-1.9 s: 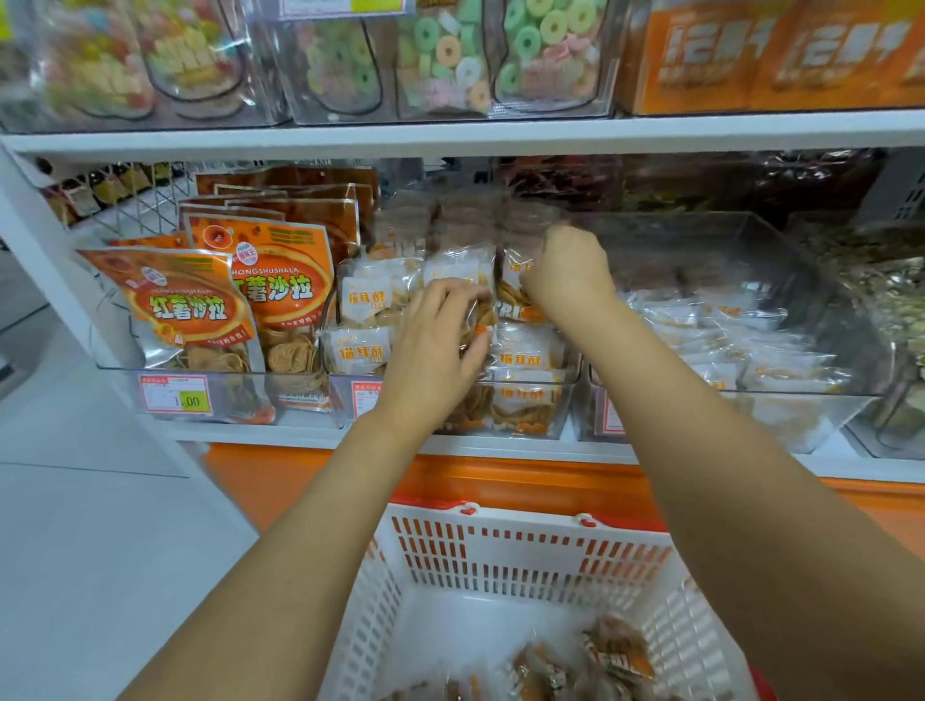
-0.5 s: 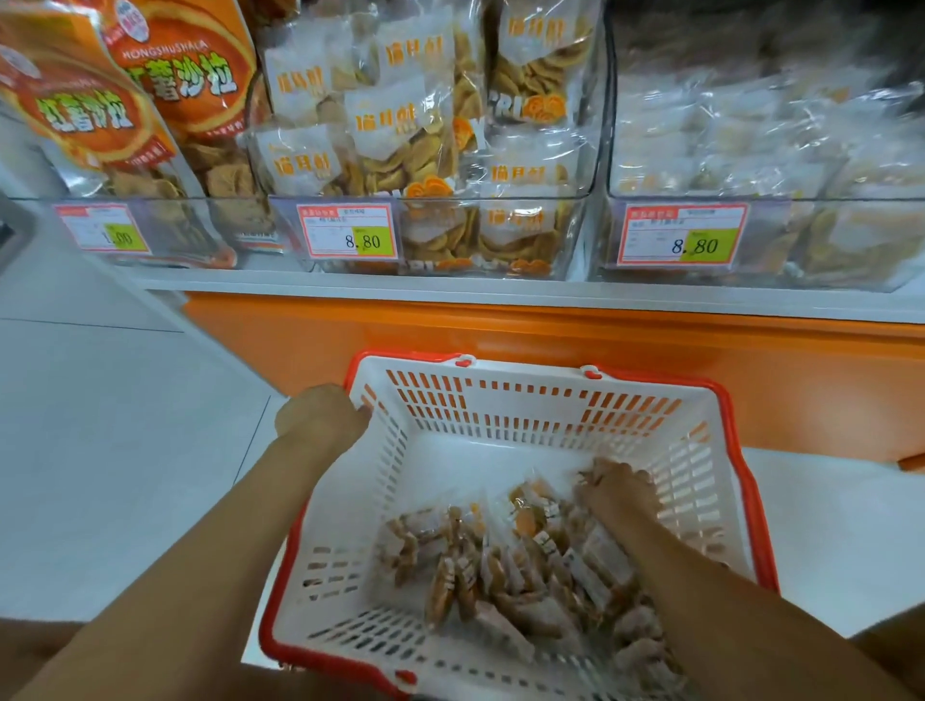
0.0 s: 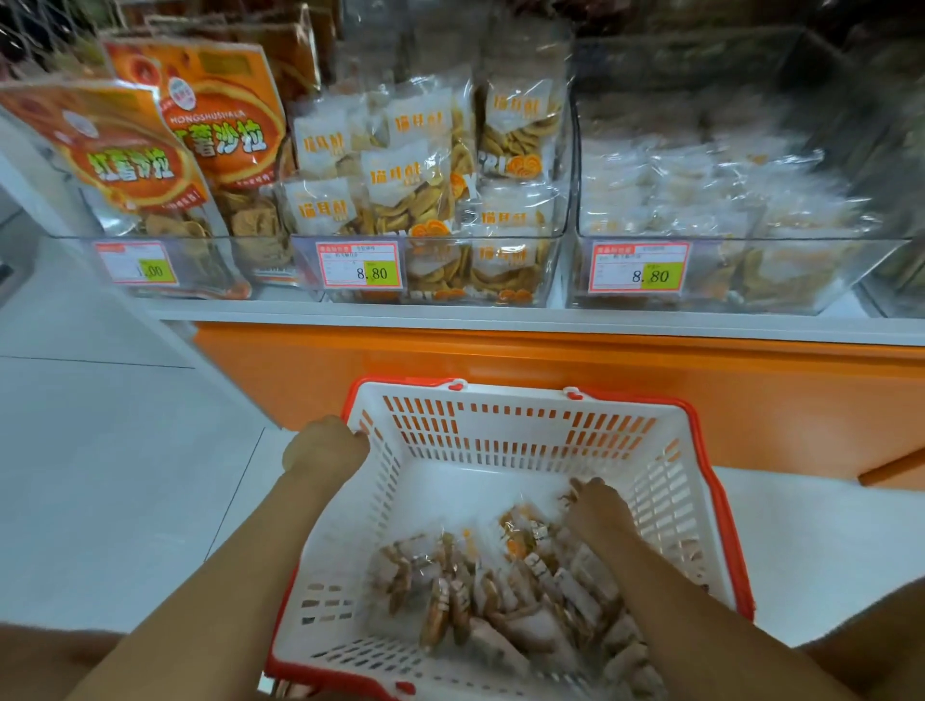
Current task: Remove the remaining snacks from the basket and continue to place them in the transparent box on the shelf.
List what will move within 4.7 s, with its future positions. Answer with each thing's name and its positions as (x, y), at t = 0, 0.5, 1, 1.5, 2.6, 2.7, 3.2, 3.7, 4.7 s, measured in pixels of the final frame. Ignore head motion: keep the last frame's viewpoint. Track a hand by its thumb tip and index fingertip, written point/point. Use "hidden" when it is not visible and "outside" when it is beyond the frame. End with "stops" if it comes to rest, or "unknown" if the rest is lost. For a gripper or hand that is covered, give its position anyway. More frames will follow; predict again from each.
white shopping basket with red rim: (506, 542) (492, 595) (492, 595) (492, 595) (492, 595) (492, 595) (492, 595) (492, 595) (514, 515)
small clear snack packet with white label: hidden hidden (481, 397) (481, 346) (519, 105) (514, 110) (512, 104) (518, 122) (518, 122)
left hand: (358, 429)/(336, 440) (441, 415)/(468, 463) (438, 344)/(457, 365) (419, 270)/(417, 310) (434, 190)/(431, 178) (431, 191)/(428, 179) (410, 184)/(422, 178) (382, 422)/(371, 426) (331, 450)/(320, 451)
right hand: (576, 502)/(575, 483) (482, 473)/(428, 451) (534, 359)/(511, 387) (576, 314)/(543, 375) (565, 100)/(594, 40) (557, 111)/(577, 47) (526, 144)/(516, 170) (499, 442)/(507, 447) (520, 533)/(524, 521)

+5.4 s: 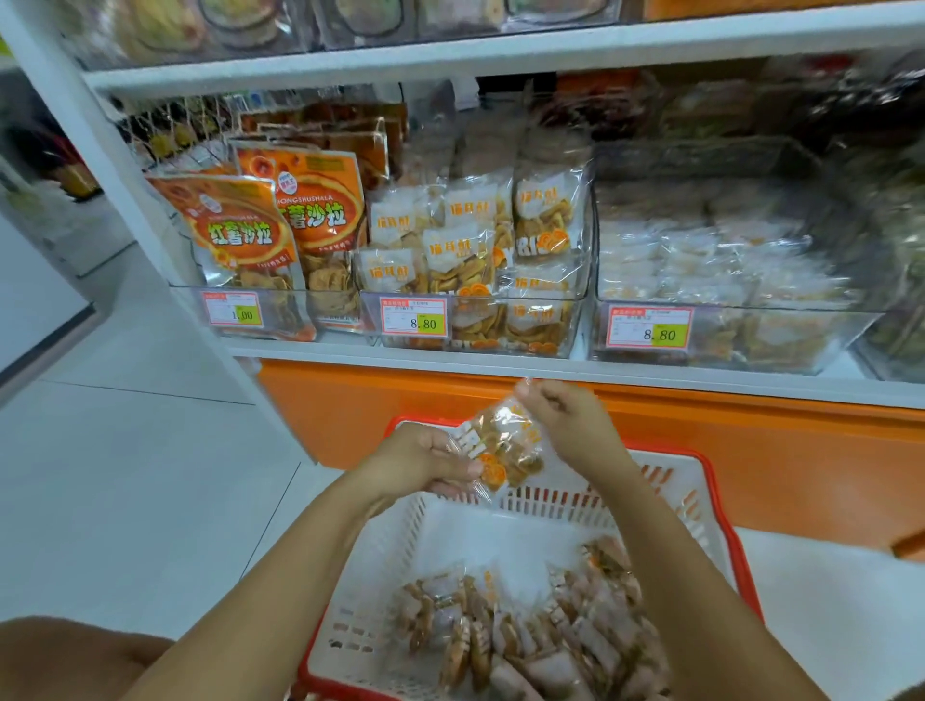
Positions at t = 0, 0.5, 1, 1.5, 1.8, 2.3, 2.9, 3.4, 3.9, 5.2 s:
small clear snack packet with white label: (499, 445) (545, 301) (547, 208) (546, 215) (541, 212) (549, 219) (539, 217) (538, 222) (545, 227) (545, 227)
left hand: (483, 471)/(469, 471) (502, 338)/(499, 335) (463, 274)/(465, 222) (454, 273)/(469, 224) (452, 259)/(465, 220) (465, 267)/(474, 227) (476, 278)/(482, 263) (480, 278)/(500, 257) (452, 358)/(433, 383) (392, 429)/(383, 477)
right hand: (514, 386)/(528, 424) (547, 307)/(561, 300) (541, 218)/(571, 197) (553, 230)/(559, 194) (577, 185)/(569, 127) (513, 254)/(510, 263) (563, 239)/(580, 171) (559, 215)/(553, 190) (476, 322)/(489, 328) (450, 475)/(441, 473)

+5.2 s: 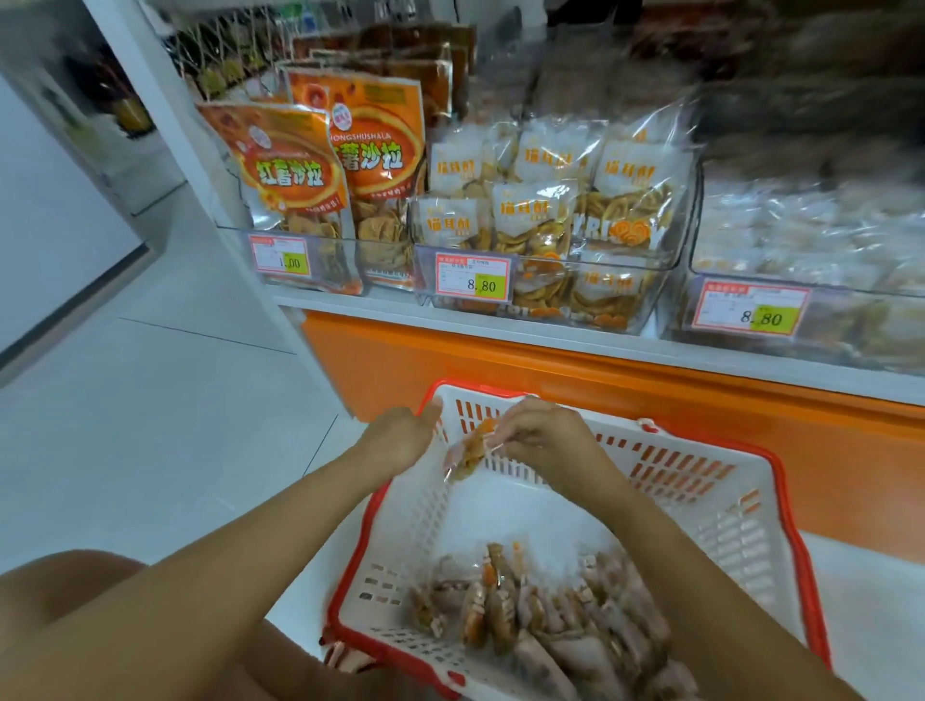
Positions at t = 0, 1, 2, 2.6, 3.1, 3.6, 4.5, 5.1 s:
white shopping basket with red rim: (571, 556) (573, 525) (573, 525) (573, 525) (578, 551) (576, 569) stops
small clear snack packet with white label: (471, 449) (638, 256) (619, 213) (630, 198) stops
small clear snack packet with white label: hidden hidden hidden hidden hidden (490, 483) (605, 400) (837, 276)
left hand: (439, 394)/(426, 441) (548, 208)/(541, 223) (535, 274)/(541, 215) (457, 392)/(437, 409) (385, 472)/(379, 475) (472, 431)/(436, 438) (582, 365)/(580, 378) (759, 193)/(712, 235)
right hand: (498, 447)/(488, 445) (633, 257)/(659, 265) (630, 248)/(594, 185) (514, 418)/(535, 427) (488, 606)/(452, 580) (491, 476)/(495, 467) (634, 456)/(621, 444) (824, 327)/(818, 311)

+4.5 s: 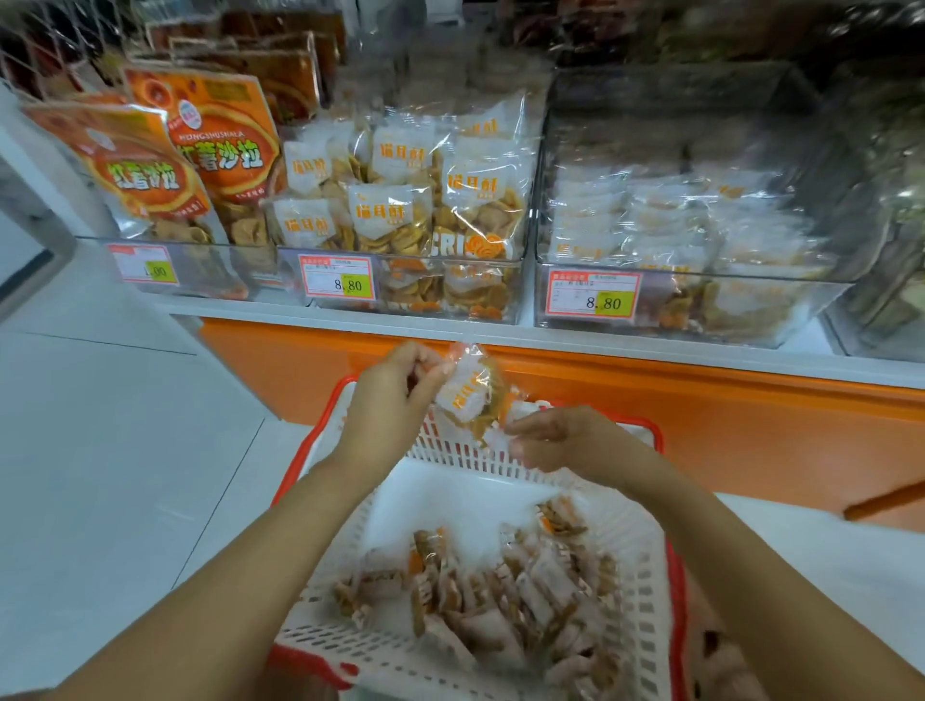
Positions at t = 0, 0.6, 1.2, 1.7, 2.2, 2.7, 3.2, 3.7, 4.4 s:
small clear snack packet with white label: (471, 395) (629, 270) (613, 69) (604, 71) stops
small clear snack packet with white label: hidden hidden hidden hidden hidden hidden hidden (505, 512) (524, 426)
left hand: (450, 363)/(445, 376) (560, 192)/(530, 233) (556, 154)/(498, 204) (560, 153)/(516, 208) (548, 149)/(516, 188) (445, 494)/(415, 517) (458, 599)/(444, 586) (459, 484)/(487, 536) (489, 388)/(485, 384)
right hand: (506, 445)/(501, 433) (629, 317)/(625, 302) (597, 67)/(628, 74) (597, 94)/(624, 97) (637, 87)/(633, 116) (527, 467)/(560, 484) (554, 600)/(562, 598) (522, 507)/(505, 504) (551, 370)/(530, 410)

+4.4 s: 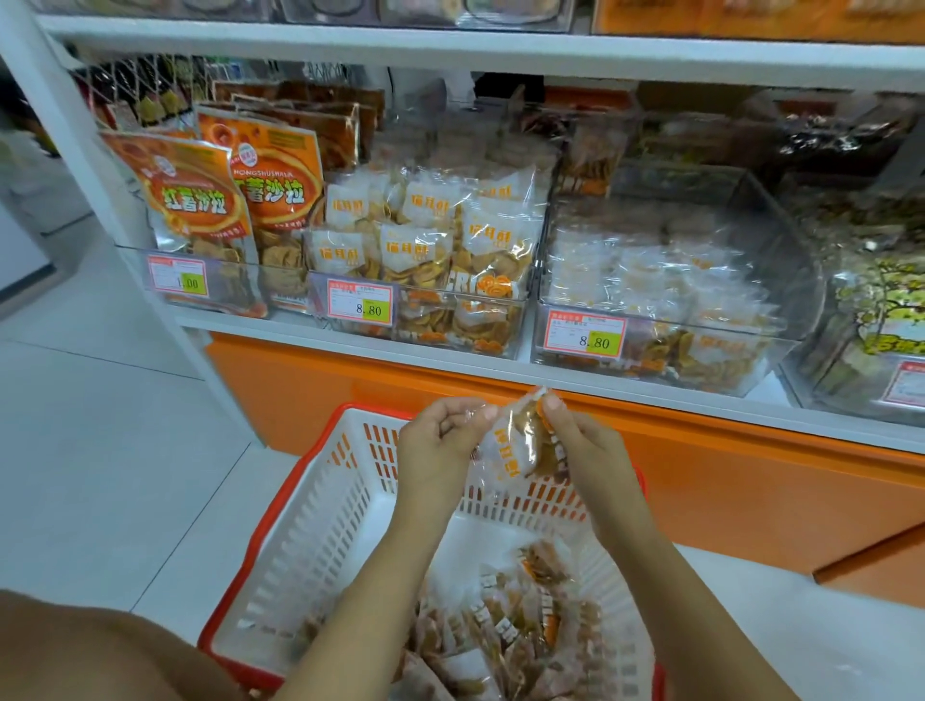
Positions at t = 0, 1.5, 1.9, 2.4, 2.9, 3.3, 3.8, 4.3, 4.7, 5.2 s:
white shopping basket with red rim: (434, 571) (434, 571) (434, 571) (434, 571) (434, 571) (434, 571) (475, 583) (469, 594) (508, 594) (530, 559)
small clear snack packet with white label: (520, 444) (638, 249) (610, 149) (588, 172) stops
small clear snack packet with white label: hidden hidden hidden hidden hidden hidden hidden (529, 587) (503, 506) (496, 398)
left hand: (490, 409)/(487, 405) (625, 191)/(602, 207) (566, 208)/(558, 194) (564, 205)/(559, 199) (565, 234)/(547, 274) (441, 515)/(434, 521) (295, 516)/(290, 548) (310, 491)/(299, 508) (335, 503)/(329, 520) (500, 463)/(498, 434)
right hand: (546, 395)/(524, 434) (654, 253)/(643, 261) (611, 143)/(617, 158) (590, 176)/(598, 189) (591, 229)/(634, 261) (529, 545)/(544, 526) (549, 599)/(539, 574) (539, 573)/(546, 558) (514, 480)/(531, 491) (515, 426)/(496, 412)

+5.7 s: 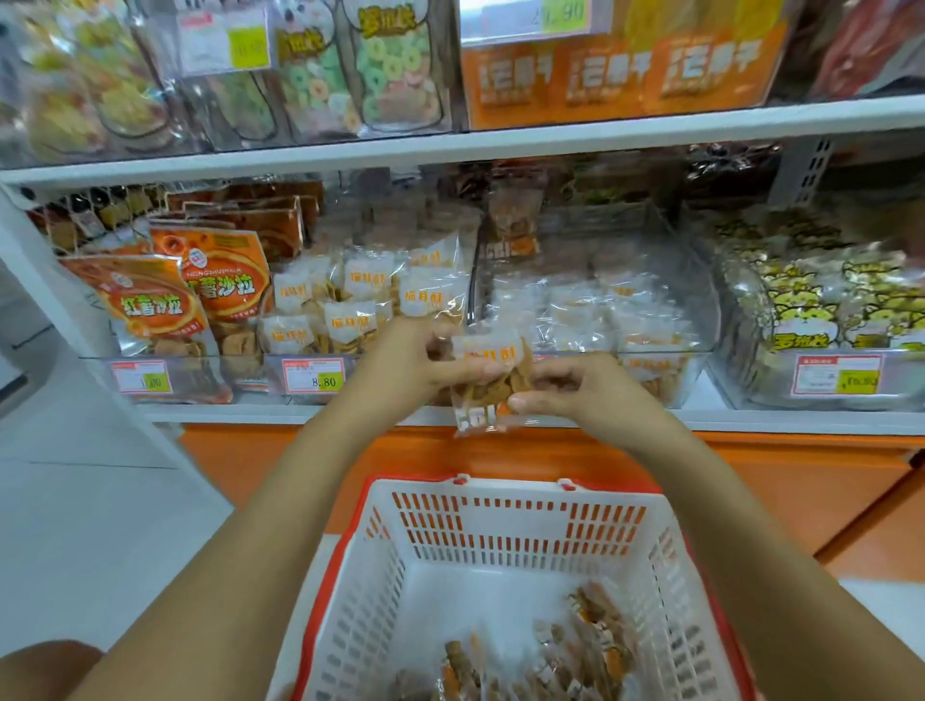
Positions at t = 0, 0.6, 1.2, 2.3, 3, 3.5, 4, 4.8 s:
white shopping basket with red rim: (520, 600) (520, 600) (520, 600) (519, 639) (505, 655) stops
small clear snack packet with white label: (490, 380) (519, 233) (514, 232) (516, 245) (516, 245) (516, 245) (516, 245) hidden
small clear snack packet with white label: hidden hidden hidden hidden (529, 599) (467, 498) (469, 412) (521, 250)
left hand: (502, 364)/(484, 364) (489, 302)/(454, 323) (488, 302)/(454, 321) (345, 569)/(325, 588) (462, 542)/(437, 584) (422, 457)/(431, 510) (406, 381)/(425, 436) (481, 325)/(476, 329)
right hand: (508, 403)/(510, 394) (520, 245)/(545, 249) (514, 236)/(525, 240) (620, 653)/(597, 615) (511, 567)/(517, 569) (493, 440)/(468, 482) (506, 401)/(478, 421) (522, 250)/(532, 253)

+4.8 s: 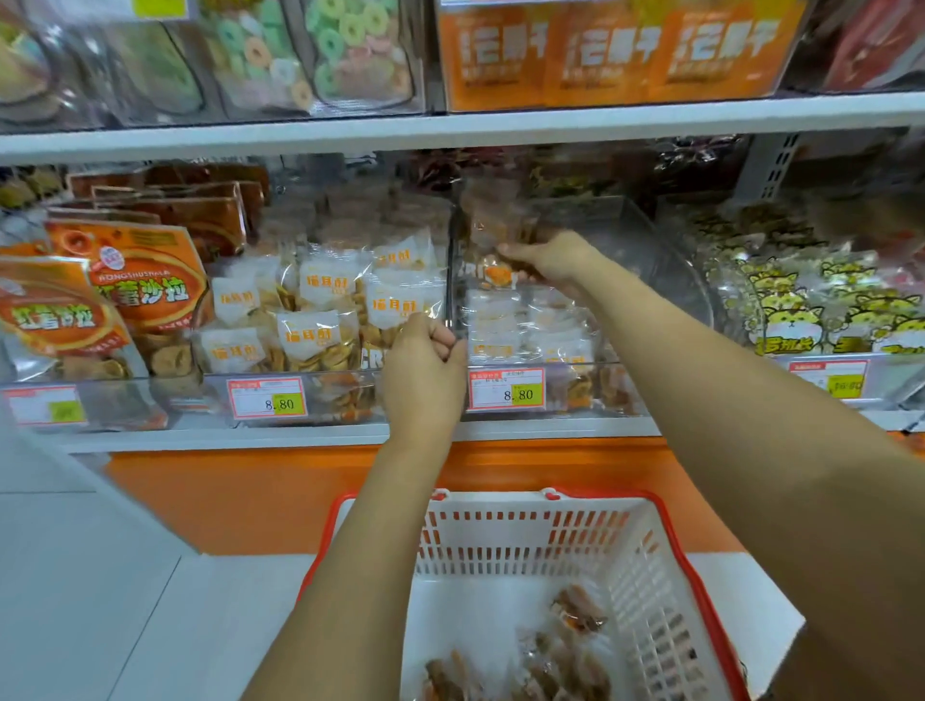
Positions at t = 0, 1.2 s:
left hand: (459, 336)/(453, 342) (441, 352)/(441, 357)
right hand: (498, 249)/(507, 251) (490, 281)/(493, 303)

